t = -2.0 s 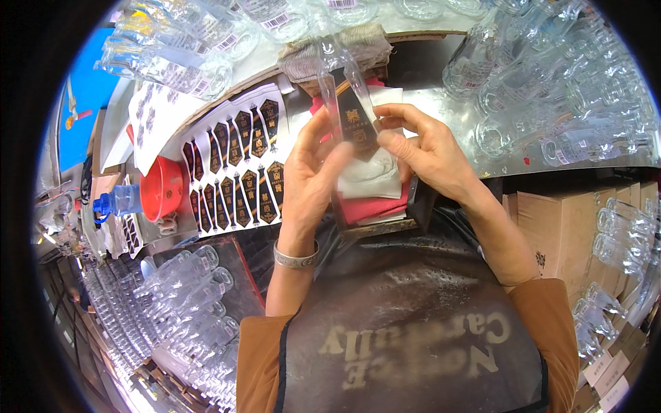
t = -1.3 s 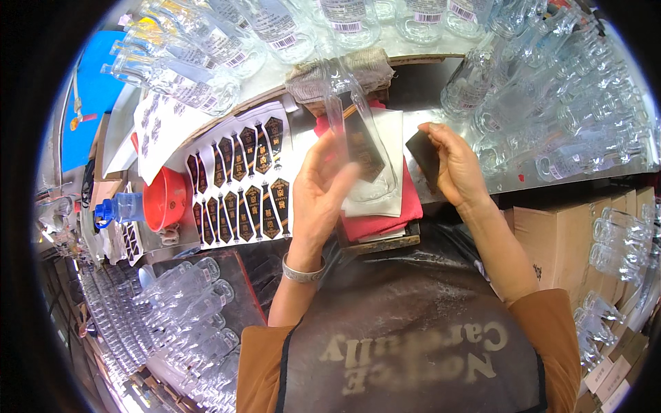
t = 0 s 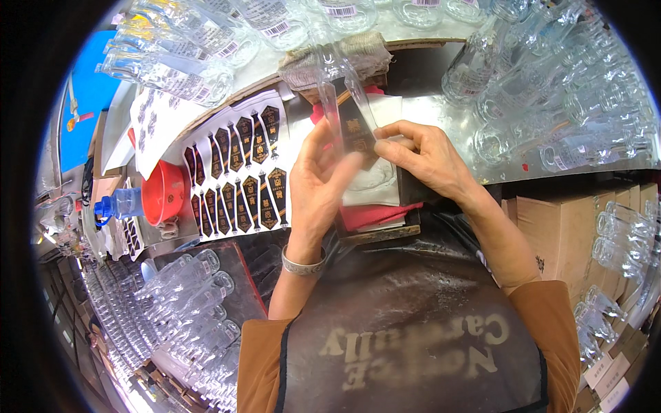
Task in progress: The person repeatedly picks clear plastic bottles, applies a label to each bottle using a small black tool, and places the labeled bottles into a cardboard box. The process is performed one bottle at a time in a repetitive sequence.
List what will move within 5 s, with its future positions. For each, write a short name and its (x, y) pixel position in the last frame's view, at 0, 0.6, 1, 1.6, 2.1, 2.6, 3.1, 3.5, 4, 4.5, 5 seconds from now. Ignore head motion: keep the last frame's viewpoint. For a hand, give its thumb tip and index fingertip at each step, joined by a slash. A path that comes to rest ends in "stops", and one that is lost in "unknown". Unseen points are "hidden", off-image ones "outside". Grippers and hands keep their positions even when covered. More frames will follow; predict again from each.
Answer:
black scraper card: (415, 188) (348, 39) (354, 41) (361, 47) (354, 154) (359, 193) (416, 216) (422, 157) (433, 156) (429, 138) (368, 147)
left hand: (359, 157)/(332, 119) (362, 157)/(333, 119) (365, 158)/(337, 121) (367, 161)/(331, 119) (381, 192)/(328, 128) (376, 198)/(319, 130) (309, 115)/(316, 103) (318, 75)/(344, 83) (331, 70)/(338, 89) (314, 74)/(344, 79) (302, 118)/(305, 99)
right hand: (378, 146)/(379, 139) (358, 39)/(337, 20) (362, 44)/(348, 21) (367, 53)/(358, 25) (368, 156)/(343, 145) (368, 168)/(350, 163) (414, 211)/(398, 195) (432, 148)/(416, 128) (443, 145)/(427, 127) (437, 128)/(423, 107) (405, 151)/(386, 136)

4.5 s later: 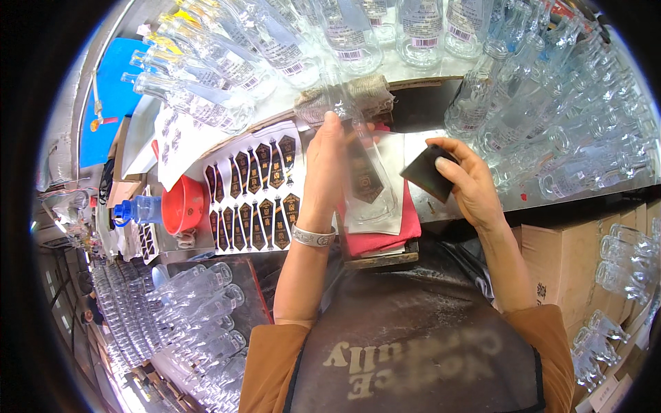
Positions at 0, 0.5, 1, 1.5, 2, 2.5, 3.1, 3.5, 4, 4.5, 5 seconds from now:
clear bottle: (358, 163) (357, 160) (366, 159) (367, 160) (372, 154) (374, 151) (374, 151) (377, 158) (360, 152) stops
black scraper card: (429, 171) (371, 181) (343, 123) (385, 102) (439, 218) hidden hidden hidden (407, 207) (421, 211) (422, 221)
clear barcode label: hidden hidden hidden hidden hidden hidden (195, 131) (195, 147) (335, 163) (359, 174) (361, 171)
left hand: (326, 111)/(354, 115) (315, 152)/(319, 132) (387, 220)/(336, 155) (386, 219)/(334, 159) (386, 217)/(326, 153) (308, 215)/(277, 191) (223, 135)/(205, 129) (207, 154)/(203, 148) (354, 201)/(349, 163) (363, 184)/(356, 146) (360, 179)/(354, 142)
right hand: (436, 163)/(424, 143) (403, 185)/(385, 172) (352, 113)/(334, 94) (381, 124)/(371, 104) (416, 170)/(398, 190) (422, 202)/(422, 178) (429, 192)/(428, 172) (404, 215)/(400, 168) (398, 214)/(393, 168) (402, 215)/(398, 167) (381, 173)/(384, 152)

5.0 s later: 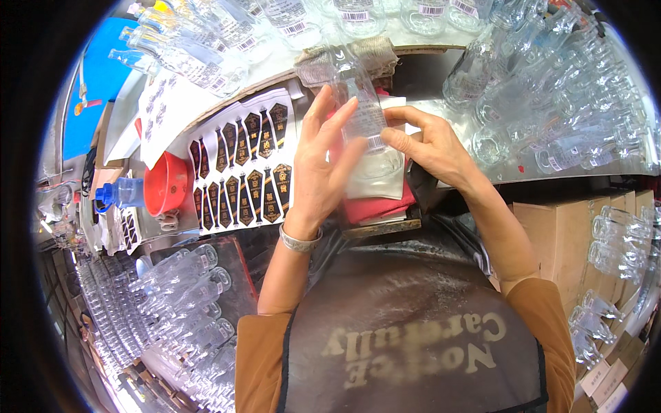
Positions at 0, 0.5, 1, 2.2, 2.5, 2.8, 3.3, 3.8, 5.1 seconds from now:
clear bottle: (364, 116) (364, 117) (366, 122) (374, 117) (371, 119) (363, 123) (358, 126) (361, 127) (602, 313)
black scraper card: (424, 186) (424, 185) (406, 119) (353, 51) (371, 54) (399, 74) (393, 179) (395, 48) (587, 329)
left hand: (361, 141)/(356, 101) (364, 144)/(358, 103) (364, 145)/(357, 104) (388, 180)/(305, 124) (386, 186)/(326, 124) (371, 191)/(324, 129) (368, 191)/(335, 132) (322, 99)/(337, 93) (496, 189)/(489, 136)
right hand: (383, 134)/(383, 117) (384, 136)/(384, 119) (412, 107)/(407, 92) (358, 101)/(361, 98) (367, 91)/(363, 79) (382, 101)/(380, 86) (396, 169)/(388, 149) (398, 29)/(382, 24) (610, 317)/(611, 324)

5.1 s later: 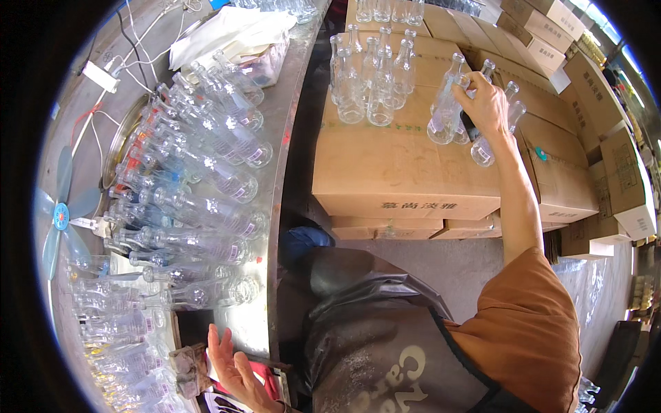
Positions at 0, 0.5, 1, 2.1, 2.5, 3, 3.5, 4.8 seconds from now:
clear bottle: (446, 105) (444, 107) hidden (221, 373) stops
black scraper card: (470, 125) (469, 120) (402, 88) hidden hidden hidden (272, 354) hidden
black and gold tie-shaped label: outside outside outside outside outside outside outside (236, 378)
left hand: (235, 351)/(213, 329) (236, 339)/(213, 323) (245, 354)/(218, 339) (250, 384)/(213, 390) (266, 385)/(228, 394) (269, 381)/(232, 390) outside (226, 386)/(200, 383)
right hand: (454, 88)/(465, 81) (452, 85)/(467, 78) (381, 64)/(388, 49) (245, 372)/(226, 358) (246, 377)/(224, 363) (249, 377)/(232, 363) (243, 354)/(233, 347) (210, 375)/(208, 363)

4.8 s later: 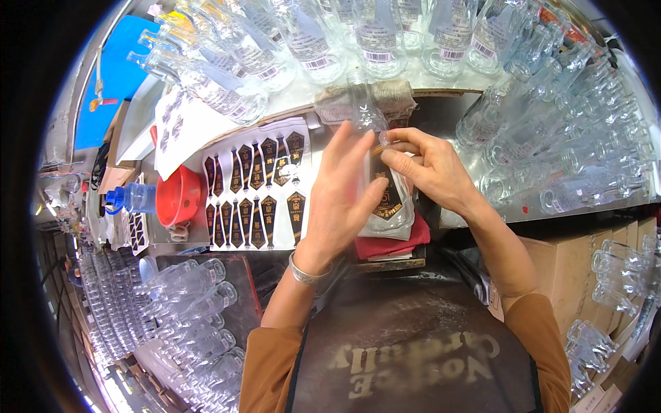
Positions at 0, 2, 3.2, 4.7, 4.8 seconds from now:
black scraper card: hidden (433, 242) (434, 158) (412, 114) (427, 139)
black and gold tie-shaped label: (383, 186) (380, 169) (385, 172) stops
left hand: (378, 181)/(366, 135) (375, 192)/(351, 148) (385, 189)/(370, 138) (349, 120)/(368, 135) (349, 121)/(372, 135)
right hand: (387, 152)/(388, 138) (397, 187)/(396, 162) (442, 144)/(432, 130) (430, 95)/(411, 89) (423, 100)/(406, 112)

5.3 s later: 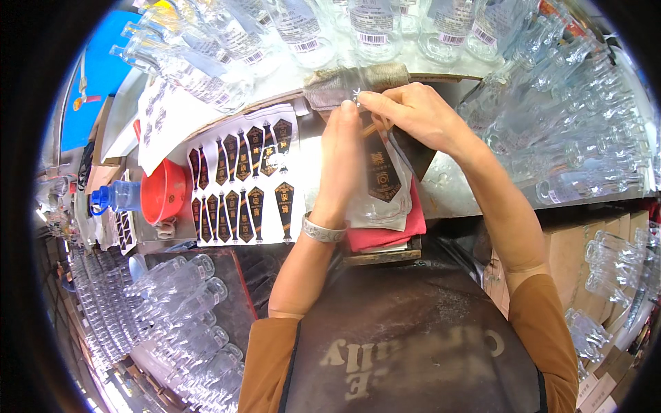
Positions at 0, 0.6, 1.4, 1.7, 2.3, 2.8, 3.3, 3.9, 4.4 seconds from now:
black scraper card: (415, 151) (418, 150) (407, 100) (398, 124) (404, 159) (381, 142) (382, 251) (410, 97) (364, 72)
left hand: (342, 102)/(367, 118) (340, 93)/(365, 117) (381, 219)/(338, 150) (383, 214)/(346, 152) (382, 215)/(337, 150) (381, 214)/(333, 152) (389, 216)/(338, 153) (382, 216)/(325, 146) (389, 213)/(331, 142)
right hand: (361, 94)/(390, 128) (367, 93)/(387, 127) (408, 114)/(399, 92) (399, 125)/(386, 103) (420, 169)/(408, 155) (379, 145)/(363, 134) (393, 225)/(375, 218) (396, 117)/(391, 95) (362, 97)/(357, 78)

